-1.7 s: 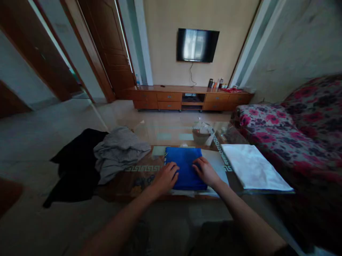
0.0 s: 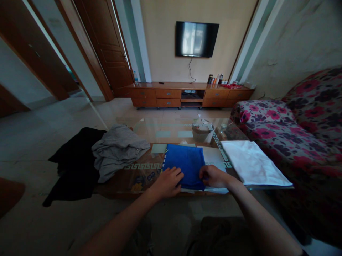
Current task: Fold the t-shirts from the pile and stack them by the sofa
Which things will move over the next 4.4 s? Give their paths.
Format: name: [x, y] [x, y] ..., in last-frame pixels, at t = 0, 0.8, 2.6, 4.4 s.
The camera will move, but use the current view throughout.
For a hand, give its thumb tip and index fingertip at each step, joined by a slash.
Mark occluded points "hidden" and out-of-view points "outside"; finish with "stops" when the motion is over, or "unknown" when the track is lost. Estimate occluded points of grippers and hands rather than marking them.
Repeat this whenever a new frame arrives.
left hand: [180, 186]/[183, 181] [196, 169]/[195, 169] [211, 198]/[211, 178] [170, 174]/[165, 168]
right hand: [206, 183]/[201, 180] [202, 191]/[205, 180] [205, 145]/[204, 144] [195, 160]/[201, 162]

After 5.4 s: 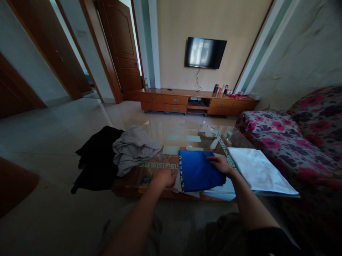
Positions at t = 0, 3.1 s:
blue folded t-shirt: [200, 170] [261, 155]
left hand: [176, 176]/[170, 173] [180, 174]/[174, 168]
right hand: [212, 162]/[207, 157] [267, 143]/[259, 135]

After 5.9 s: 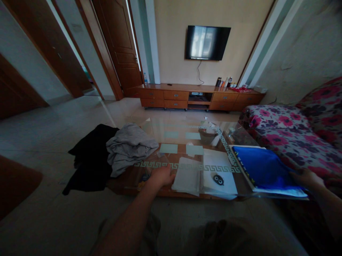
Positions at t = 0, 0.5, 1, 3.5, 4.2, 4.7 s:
grey t-shirt: [129, 146] [129, 146] [129, 146] [188, 164] [187, 168] [187, 171]
left hand: [175, 176]/[170, 169] [175, 175]/[170, 167] [176, 172]/[171, 165] [176, 148]/[176, 146] [184, 161]/[182, 154] [178, 159]/[179, 151]

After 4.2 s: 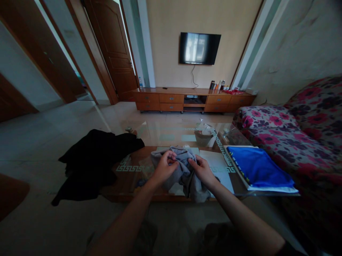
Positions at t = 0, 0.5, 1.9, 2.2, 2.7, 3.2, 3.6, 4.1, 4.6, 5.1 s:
grey t-shirt: [183, 171] [182, 173] [189, 190] [187, 193] [180, 190] [189, 218] [181, 201] [179, 203] [187, 179] [184, 226]
left hand: [179, 163]/[177, 156] [173, 161]/[174, 154] [179, 170]/[189, 160] [176, 169]/[181, 166] [138, 153]/[139, 148] [77, 166]/[95, 162] [33, 138]/[58, 130] outside/[21, 126] unknown
right hand: [190, 160]/[187, 161] [193, 158]/[189, 156] [192, 166]/[187, 163] [195, 168]/[189, 166] [238, 152]/[236, 154] [319, 195]/[308, 192] outside/[330, 127] outside unknown

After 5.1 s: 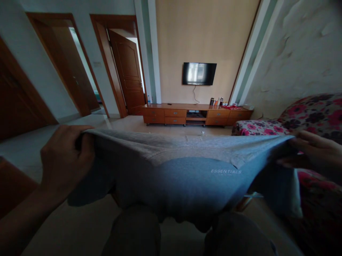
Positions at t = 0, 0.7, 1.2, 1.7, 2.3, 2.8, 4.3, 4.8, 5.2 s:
grey t-shirt: [184, 179] [181, 170] [184, 165] [183, 170] [182, 170] [183, 169] [183, 174] [182, 174] [184, 171]
left hand: [91, 135]/[96, 129] [110, 130]/[111, 127] [154, 131]/[153, 132] [162, 143]/[161, 141] [171, 147]/[170, 143] [170, 146]/[170, 145] [144, 157]/[141, 159] [144, 156]/[140, 155] [164, 152]/[166, 153]

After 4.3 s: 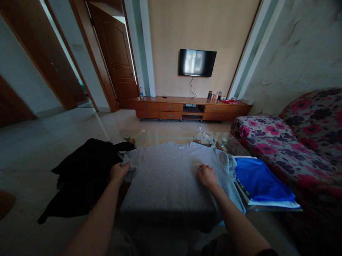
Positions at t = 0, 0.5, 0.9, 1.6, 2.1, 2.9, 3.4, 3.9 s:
left hand: [129, 164]/[126, 165] [129, 163]/[124, 161] [154, 159]/[157, 158] [149, 176]/[151, 158] [131, 184]/[135, 169] [138, 170]/[137, 173] [139, 172]/[134, 180] unknown

